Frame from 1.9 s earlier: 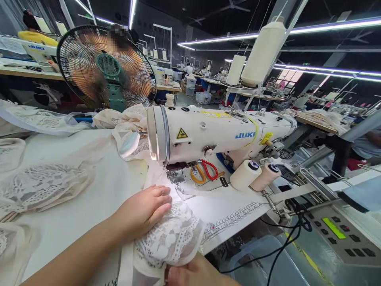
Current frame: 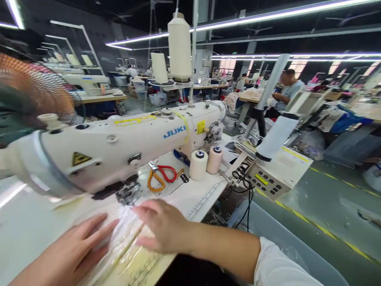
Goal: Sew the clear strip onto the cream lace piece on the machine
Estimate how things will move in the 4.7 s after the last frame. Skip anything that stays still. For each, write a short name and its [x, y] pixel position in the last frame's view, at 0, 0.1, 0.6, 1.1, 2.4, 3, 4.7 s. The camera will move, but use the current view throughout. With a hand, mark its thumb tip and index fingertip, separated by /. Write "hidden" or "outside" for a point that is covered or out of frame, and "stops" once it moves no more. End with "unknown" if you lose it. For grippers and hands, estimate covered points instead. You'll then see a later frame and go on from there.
cream lace bra piece: [119, 238] [103, 260] outside [98, 278] [77, 271] outside [99, 257]
clear strip: hidden hidden hidden hidden [131, 214] [129, 221] [141, 217]
left hand: [104, 245]/[122, 231] [105, 253]/[126, 237] [114, 271]/[131, 254] [125, 263]/[140, 242] [108, 220]/[119, 212] [99, 248]/[95, 255] unknown
right hand: [132, 256]/[125, 219] [144, 237]/[132, 209] [149, 232]/[149, 235] [143, 235]/[144, 238] [142, 235]/[136, 239] [141, 236]/[134, 238] [147, 246]/[137, 243]

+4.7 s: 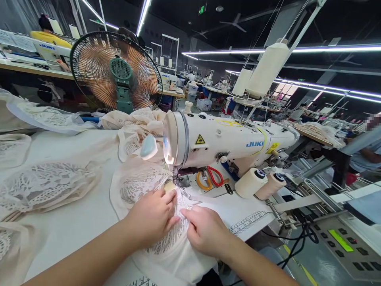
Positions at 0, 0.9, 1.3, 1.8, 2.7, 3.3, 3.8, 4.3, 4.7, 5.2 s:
cream lace bra piece: [156, 213] [160, 216] [160, 213] [163, 212] [164, 197] [167, 191] [164, 188] [163, 183] [159, 176] [156, 171]
clear strip: [189, 199] [185, 195] [184, 193] [188, 200] [183, 192] [189, 195] [192, 207] [192, 205] [190, 201] [187, 195]
right hand: [192, 228]/[182, 219] [190, 217]/[184, 216] [189, 213]/[182, 208] [192, 220]/[188, 219] [188, 215]/[177, 191] [197, 219]/[189, 214] [201, 253]/[191, 248] [198, 247]/[190, 241] [194, 235]/[187, 229] [186, 222]/[182, 219]

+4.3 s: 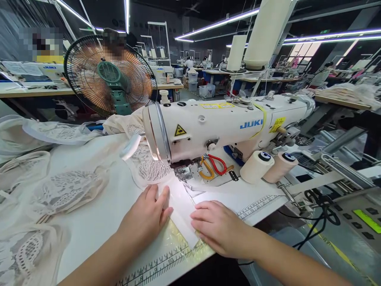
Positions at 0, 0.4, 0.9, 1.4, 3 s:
cream lace bra piece: [162, 179] [158, 172] [155, 168] [157, 167] [149, 162]
clear strip: [192, 196] [190, 192] [187, 188] stops
left hand: [167, 205]/[166, 190] [165, 194]/[163, 181] [161, 183]/[160, 172] [160, 177]/[160, 171] [170, 187]/[174, 182]
right hand: [199, 236]/[192, 230] [195, 225]/[189, 219] [188, 213]/[185, 210] [182, 207]/[184, 204] [188, 206]/[185, 206]

